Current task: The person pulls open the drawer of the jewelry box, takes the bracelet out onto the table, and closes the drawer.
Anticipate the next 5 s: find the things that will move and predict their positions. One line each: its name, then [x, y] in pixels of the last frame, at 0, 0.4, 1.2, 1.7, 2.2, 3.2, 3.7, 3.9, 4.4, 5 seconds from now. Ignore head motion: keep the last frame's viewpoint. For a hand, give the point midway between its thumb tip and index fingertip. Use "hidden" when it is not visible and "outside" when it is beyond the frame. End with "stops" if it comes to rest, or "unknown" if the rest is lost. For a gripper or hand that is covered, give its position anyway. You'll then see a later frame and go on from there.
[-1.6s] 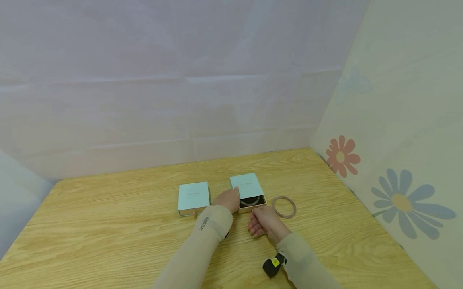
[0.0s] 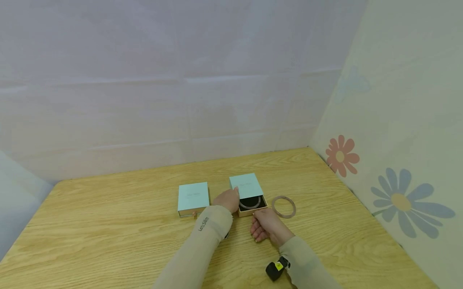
right hand: [258, 221] [258, 223] [259, 224] [260, 225] [260, 224] [260, 226] [261, 226] [263, 224] [260, 210] [252, 214]

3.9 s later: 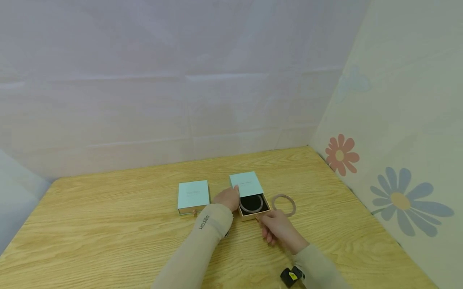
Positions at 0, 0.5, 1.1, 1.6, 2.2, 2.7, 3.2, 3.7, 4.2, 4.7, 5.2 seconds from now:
pale mauve bangle bracelet: [252, 203] [252, 203] [252, 203] [250, 202] [252, 202] [252, 201] [253, 200] [255, 198] [256, 197] [258, 196] [260, 196]
right hand: [263, 223] [260, 209] [253, 213] [253, 213] [254, 211] [256, 210] [258, 209] [260, 211] [262, 206] [262, 196] [268, 190]

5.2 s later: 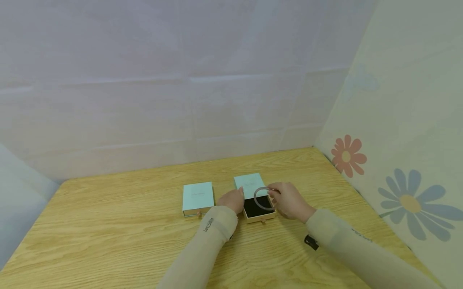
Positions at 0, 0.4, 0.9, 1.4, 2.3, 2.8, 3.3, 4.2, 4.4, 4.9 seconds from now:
pale mauve bangle bracelet: [265, 198] [268, 198] [272, 195] [275, 193] [277, 189] [278, 189] [278, 188] stops
right hand: [273, 192] [278, 192] [284, 188] [287, 186] [291, 183] [292, 183] stops

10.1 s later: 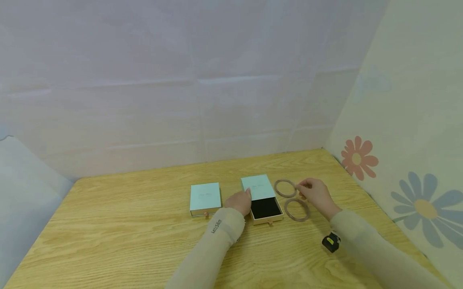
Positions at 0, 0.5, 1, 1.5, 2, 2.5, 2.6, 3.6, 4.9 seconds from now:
left hand: [252, 201] [252, 201] [252, 201] [252, 201] [252, 201] [252, 201] [252, 201] [252, 201] [250, 190]
right hand: [302, 188] [302, 192] [300, 198] [297, 203] [293, 206] [290, 210] [290, 211] [284, 218] [275, 228]

